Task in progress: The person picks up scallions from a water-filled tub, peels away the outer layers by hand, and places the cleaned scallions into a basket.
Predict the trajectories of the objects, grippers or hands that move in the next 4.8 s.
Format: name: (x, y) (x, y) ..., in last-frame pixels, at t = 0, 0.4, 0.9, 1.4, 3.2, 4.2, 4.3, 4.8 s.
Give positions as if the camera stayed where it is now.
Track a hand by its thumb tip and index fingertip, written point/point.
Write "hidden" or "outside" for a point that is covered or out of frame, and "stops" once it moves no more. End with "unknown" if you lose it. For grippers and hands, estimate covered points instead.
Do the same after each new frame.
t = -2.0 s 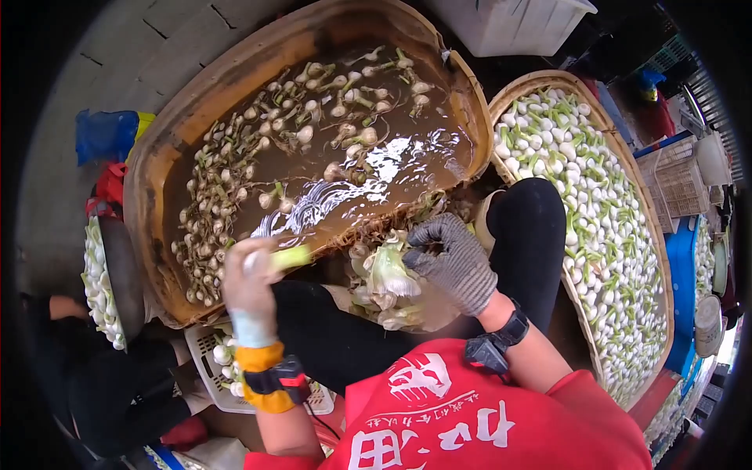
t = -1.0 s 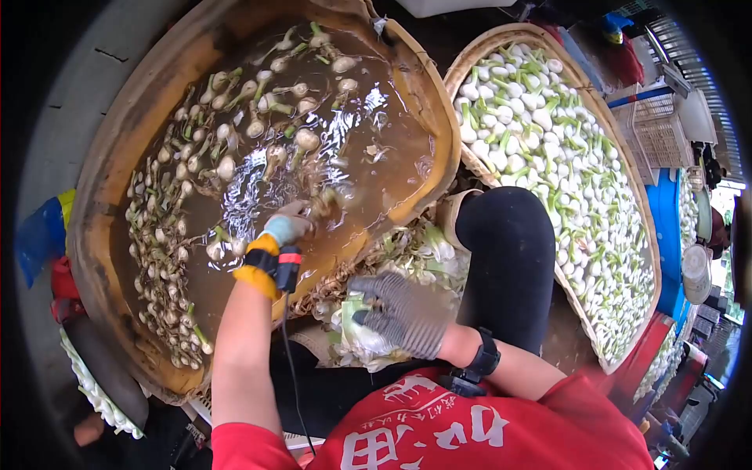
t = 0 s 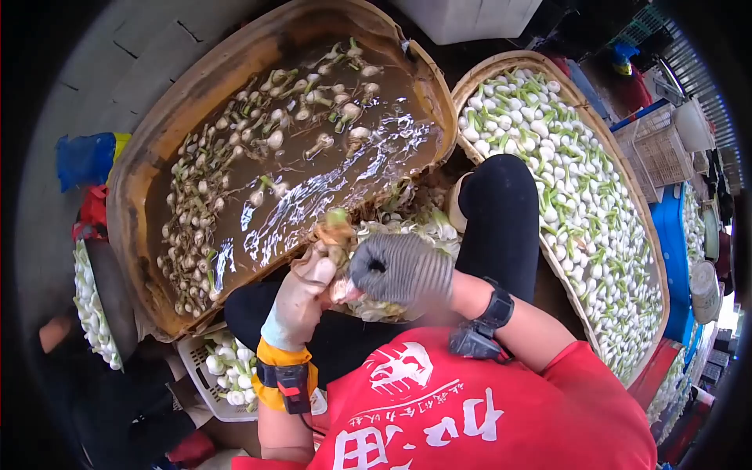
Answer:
scallion bulb with brown-tipped stem: (340, 268) (340, 289) (364, 302) (422, 237) hidden hidden hidden hidden
white scallion bulb with green stem: hidden hidden hidden hidden (305, 188) (343, 260) (349, 273) (358, 294)
left hand: (328, 273)/(341, 247) (343, 285)/(350, 259) (350, 277)/(348, 262) (332, 271)/(326, 259) (298, 172)/(308, 177) (313, 245)/(344, 251) (320, 264)/(354, 258) (347, 277)/(364, 276)
right hand: (357, 274)/(361, 272) (418, 152)/(426, 155) (344, 288)/(345, 259) (439, 223)/(432, 216) (384, 253)/(399, 250) (355, 266)/(363, 263) (360, 236)/(366, 233) (356, 249)/(358, 244)

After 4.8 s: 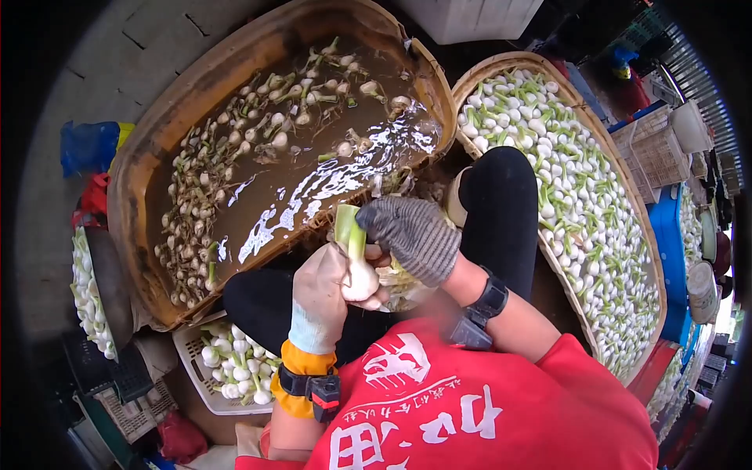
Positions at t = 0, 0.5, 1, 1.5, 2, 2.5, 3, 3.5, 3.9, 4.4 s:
white scallion bulb with green stem: (357, 270) (365, 219) hidden hidden hidden hidden hidden hidden hidden hidden
white scallion bulb with green stem: (343, 149) (343, 149) (343, 149) (373, 154) (345, 186) (333, 224) (326, 273) (361, 271) (467, 123) hidden
left hand: (347, 253)/(363, 256) (269, 235)/(287, 231) (333, 179)/(337, 178) (366, 172)/(367, 170) (310, 181)/(338, 177) (308, 223)/(337, 216) (300, 255)/(352, 241) (335, 241)/(352, 238) (306, 240)/(322, 245) (389, 138)/(389, 124)
right hand: (357, 223)/(358, 221) (390, 218)/(401, 202) (446, 139)/(451, 129) (394, 199)/(389, 195) (342, 211)/(347, 166) (356, 227)/(363, 225) (405, 140)/(415, 144) (340, 247)/(361, 231) (467, 144)/(475, 134) (401, 141)/(396, 134)

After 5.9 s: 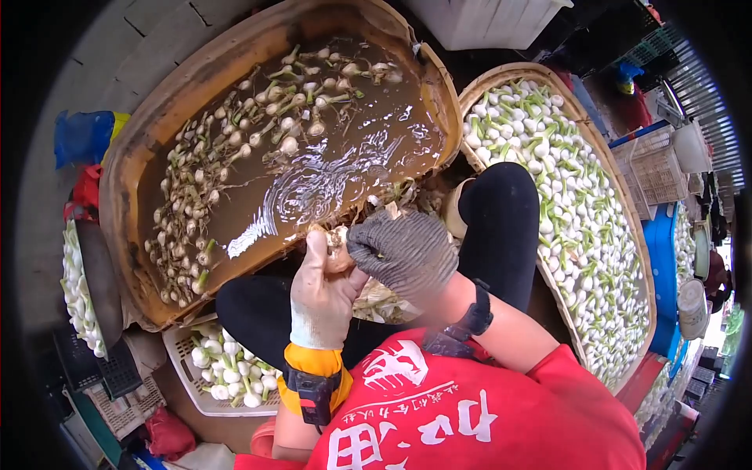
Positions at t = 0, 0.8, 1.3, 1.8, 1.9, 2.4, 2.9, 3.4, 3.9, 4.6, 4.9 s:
white scallion bulb with green stem: (337, 250) (338, 305) (357, 305) (345, 253) (344, 257) (365, 275) (384, 209) (501, 76) hidden hidden hidden
large scallion bulb with pale stem: (289, 146) (289, 146) (289, 146) (289, 146) (289, 146) (289, 146) (289, 146) (289, 146) (310, 143) (337, 230) (356, 281)
left hand: (306, 237)/(341, 228) (335, 287)/(357, 277) (347, 278)/(378, 290) (315, 246)/(329, 230) (308, 247)/(320, 232) (334, 251)/(339, 250) (360, 254)/(350, 248) (316, 189)/(319, 186) (282, 136)/(299, 135) (306, 215)/(336, 205) (363, 290)/(367, 242)
right hand: (360, 255)/(356, 241) (364, 242)/(372, 235) (349, 274)/(353, 257) (331, 281)/(352, 243) (335, 278)/(356, 242) (357, 266)/(371, 248) (396, 190)/(401, 188) (459, 144)/(479, 131) (374, 197)/(381, 188) (362, 227)/(363, 221) (419, 149)/(424, 144)

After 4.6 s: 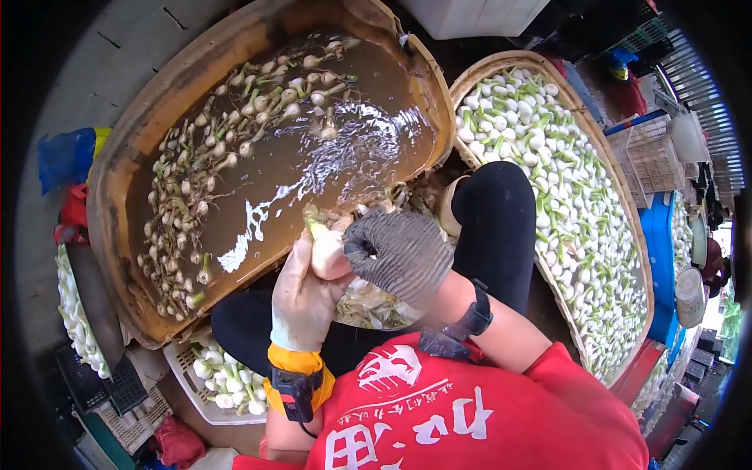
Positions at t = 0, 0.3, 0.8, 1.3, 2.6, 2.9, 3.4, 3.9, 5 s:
large scallion bulb with pale stem: (328, 251) (350, 307) (332, 290) (339, 333) (357, 266) (182, 346) hidden hidden hidden
white scallion bulb with green stem: hidden hidden (378, 122) (378, 122) (378, 122) (378, 122) (378, 122) (373, 140) (336, 315)
left hand: (294, 240)/(325, 225) (359, 323)/(360, 264) (296, 287)/(332, 257) (322, 345)/(346, 286) (349, 268)/(333, 226) (168, 343)/(168, 336) (352, 119)/(352, 122) (371, 113)/(389, 123) (309, 308)/(345, 274)
right hand: (353, 249)/(354, 241) (411, 166)/(417, 160) (347, 316)/(345, 296) (350, 269)/(348, 263) (395, 248)/(380, 230) (392, 283)/(391, 269) (382, 229)/(369, 222) (379, 215)/(373, 210) (378, 209)/(379, 203)

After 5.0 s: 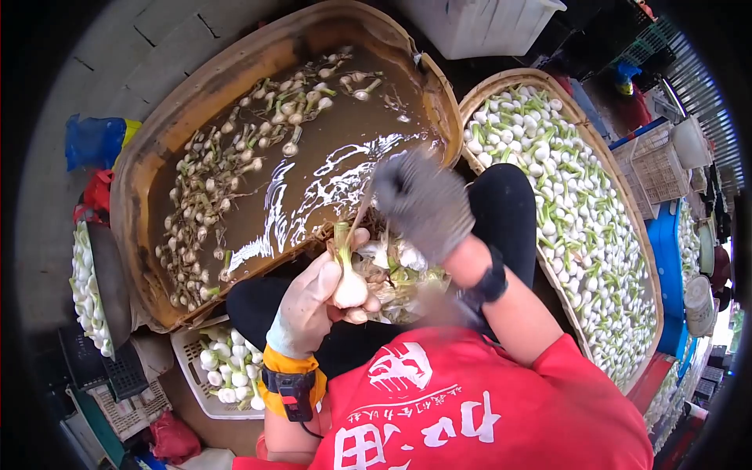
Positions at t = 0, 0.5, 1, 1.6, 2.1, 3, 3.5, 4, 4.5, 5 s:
white scallion bulb with green stem: (348, 282) (349, 297) (363, 265) hidden hidden hidden hidden hidden hidden hidden
white scallion bulb with green stem: (290, 148) (290, 148) (290, 148) (290, 148) (331, 157) (351, 234) (360, 268) (363, 266) hidden hidden
left hand: (325, 258)/(358, 244) (328, 274)/(362, 277) (278, 249)/(304, 246) (291, 165)/(284, 163) (321, 145)/(331, 148) (330, 217)/(370, 219) (344, 249)/(377, 252) (313, 237)/(333, 238) (236, 227)/(238, 217) (246, 272)/(252, 265)
right hand: (390, 182)/(390, 179) (353, 251)/(359, 245) (385, 247)/(388, 234) (374, 238)/(383, 233) (369, 221)/(363, 213) (370, 220)/(375, 216) (385, 216)/(380, 210) (374, 238)/(380, 223) (431, 177)/(436, 163) (370, 200)/(372, 194)

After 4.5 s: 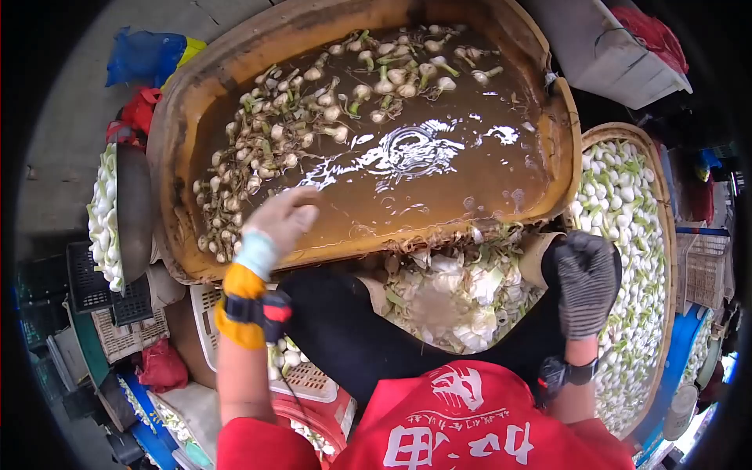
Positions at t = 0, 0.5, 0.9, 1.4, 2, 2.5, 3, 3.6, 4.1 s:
scallion bulb with bright green stem: hidden (294, 230) (403, 205) (458, 292) (465, 354) (461, 352) (523, 287) (501, 322) (496, 320)
left hand: (312, 215)/(315, 198) (297, 243)/(304, 234) (368, 170)/(422, 201) (449, 268)/(462, 286) (467, 339)/(480, 340) (458, 318)/(468, 308) (462, 313)/(447, 297) (484, 331)/(497, 345) (476, 331)/(486, 341)
right hand: (561, 252)/(572, 242) (485, 242)/(489, 234) (458, 252)/(456, 232) (478, 298)/(485, 289) (507, 301)/(505, 292) (469, 334)/(482, 313) (535, 283)/(547, 261) (516, 295)/(501, 285) (512, 292)/(503, 284)

